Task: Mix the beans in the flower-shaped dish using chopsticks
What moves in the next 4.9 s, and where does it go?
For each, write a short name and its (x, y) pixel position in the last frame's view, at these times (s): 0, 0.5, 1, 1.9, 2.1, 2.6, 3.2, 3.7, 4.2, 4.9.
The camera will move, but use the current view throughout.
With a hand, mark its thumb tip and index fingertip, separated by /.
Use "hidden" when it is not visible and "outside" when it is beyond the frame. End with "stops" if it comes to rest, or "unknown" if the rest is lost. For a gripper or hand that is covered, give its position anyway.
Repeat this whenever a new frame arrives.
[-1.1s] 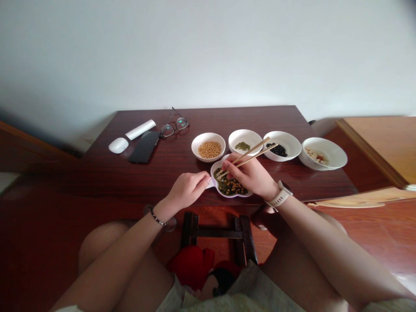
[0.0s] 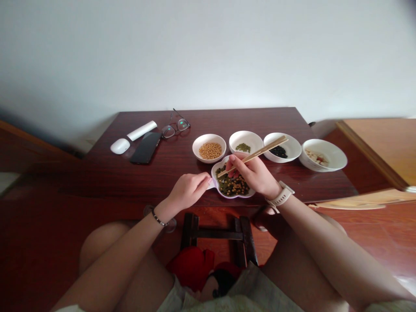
pair of wooden chopsticks: (252, 156) (254, 157) (262, 153) (274, 166) (278, 169) (275, 169) (288, 158) (273, 159) (271, 157) (270, 156)
left hand: (210, 180)/(205, 189) (210, 180)/(206, 189) (210, 180)/(206, 190) (213, 178)/(210, 187) (212, 177)/(213, 184) (211, 178)/(209, 186) (210, 179)/(206, 188) stops
right hand: (230, 157)/(229, 172) (230, 156)/(230, 165) (237, 155)/(238, 156) (269, 158)/(266, 161) (275, 159)/(269, 165) (280, 156)/(267, 165) (285, 144)/(274, 160) (273, 141)/(268, 159) (271, 140)/(265, 157) (271, 138)/(266, 156)

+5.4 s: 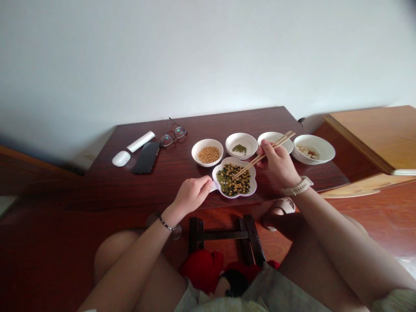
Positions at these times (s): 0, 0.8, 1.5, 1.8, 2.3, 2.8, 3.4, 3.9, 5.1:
pair of wooden chopsticks: (264, 155) (264, 155) (265, 154) (266, 153) (268, 153) (270, 152) (267, 146) (253, 133) (264, 151)
right hand: (263, 138)/(260, 155) (262, 139)/(260, 155) (264, 137)/(263, 154) (264, 137)/(262, 153) (266, 137)/(263, 154) (268, 137)/(265, 154) (270, 127)/(266, 145) (259, 112)/(253, 131) (264, 133)/(261, 150)

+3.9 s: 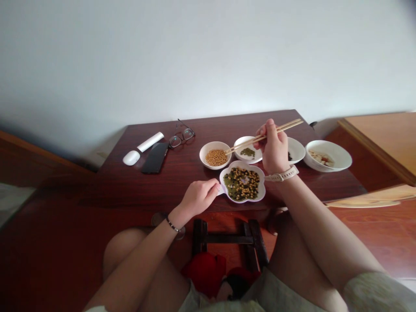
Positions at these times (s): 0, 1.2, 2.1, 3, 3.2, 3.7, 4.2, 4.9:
pair of wooden chopsticks: (264, 137) (275, 156) (282, 159) (277, 160) (275, 160) (275, 160) (277, 159) (275, 151)
right hand: (272, 116)/(264, 135) (275, 138)/(271, 154) (286, 144)/(278, 159) (277, 145)/(273, 161) (276, 146)/(273, 160) (276, 146)/(271, 160) (279, 143)/(274, 158) (282, 133)/(276, 149)

